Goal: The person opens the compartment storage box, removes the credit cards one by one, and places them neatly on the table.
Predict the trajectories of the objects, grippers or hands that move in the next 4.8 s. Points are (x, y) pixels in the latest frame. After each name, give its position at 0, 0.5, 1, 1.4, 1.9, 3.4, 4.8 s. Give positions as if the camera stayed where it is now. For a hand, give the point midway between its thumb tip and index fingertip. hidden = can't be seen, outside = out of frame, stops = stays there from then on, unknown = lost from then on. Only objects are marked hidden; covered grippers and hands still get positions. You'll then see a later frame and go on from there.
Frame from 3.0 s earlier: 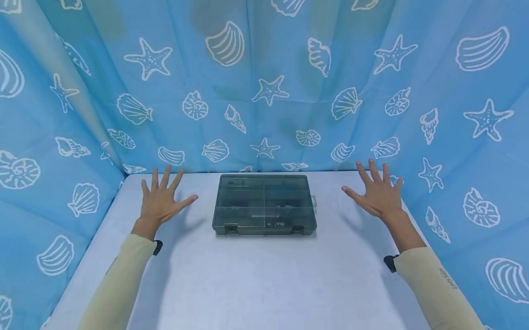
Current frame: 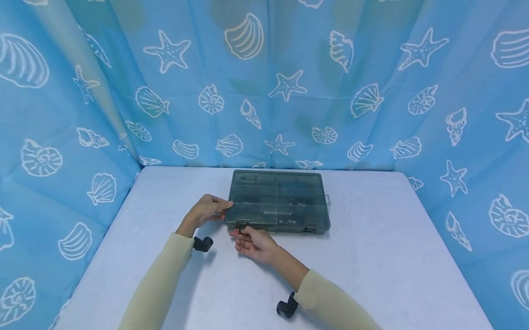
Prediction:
translucent gray storage box lid: (277, 198) (277, 198) (277, 197) (278, 188) (280, 151) (277, 144) (277, 144)
teal card: hidden hidden hidden hidden (295, 190) (293, 187) (301, 179)
left hand: (237, 203) (236, 203) (236, 201) (232, 182) (233, 142) (232, 202) (233, 202)
right hand: (243, 228) (248, 232) (326, 209) (333, 189) (337, 138) (304, 179) (314, 172)

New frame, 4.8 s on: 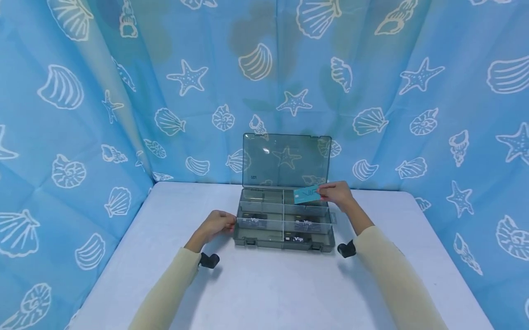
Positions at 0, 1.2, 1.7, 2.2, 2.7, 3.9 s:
teal card: (308, 194) (343, 209) stops
right hand: (321, 188) (352, 207) (343, 195) (315, 214) (305, 215) (315, 208)

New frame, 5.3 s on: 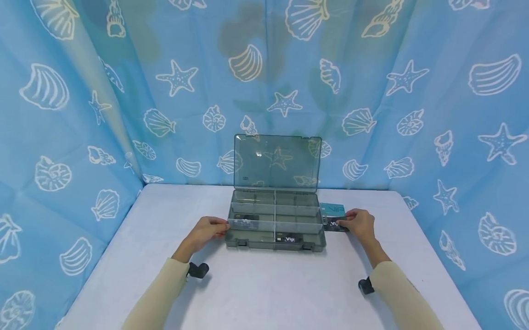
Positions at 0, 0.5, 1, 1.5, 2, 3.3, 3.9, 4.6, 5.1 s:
black VIP card: (289, 238) (289, 238) (289, 238) (289, 238) (289, 238) (289, 235) (288, 234) (328, 228) (344, 233)
right hand: (343, 216) (344, 218) (344, 217) (344, 218) (343, 211) (302, 228) (301, 227) (342, 221) (357, 227)

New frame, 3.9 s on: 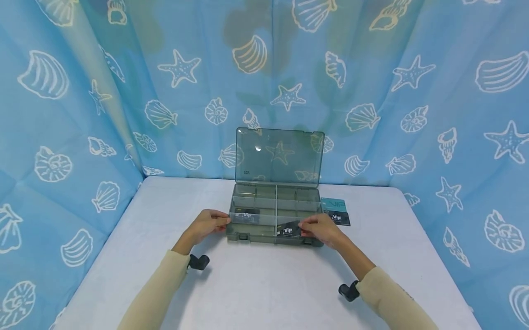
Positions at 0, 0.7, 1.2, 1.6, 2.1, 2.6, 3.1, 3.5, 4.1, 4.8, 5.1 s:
black VIP card: (289, 229) (329, 224) (344, 229) (340, 230) stops
right hand: (302, 222) (344, 217) (358, 223) (352, 225) (350, 230) (352, 231) (352, 231) (352, 223) (273, 196) (262, 201) (255, 203)

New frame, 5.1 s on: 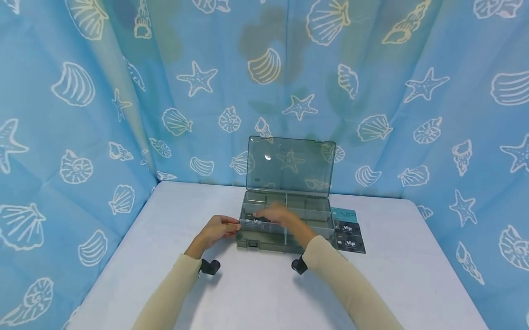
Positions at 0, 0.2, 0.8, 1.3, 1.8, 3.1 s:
black VIP card: (257, 222) (257, 222) (257, 220) (256, 220) (294, 206) (354, 259)
right hand: (265, 210) (264, 208) (270, 210) (270, 213) (308, 199) (366, 250)

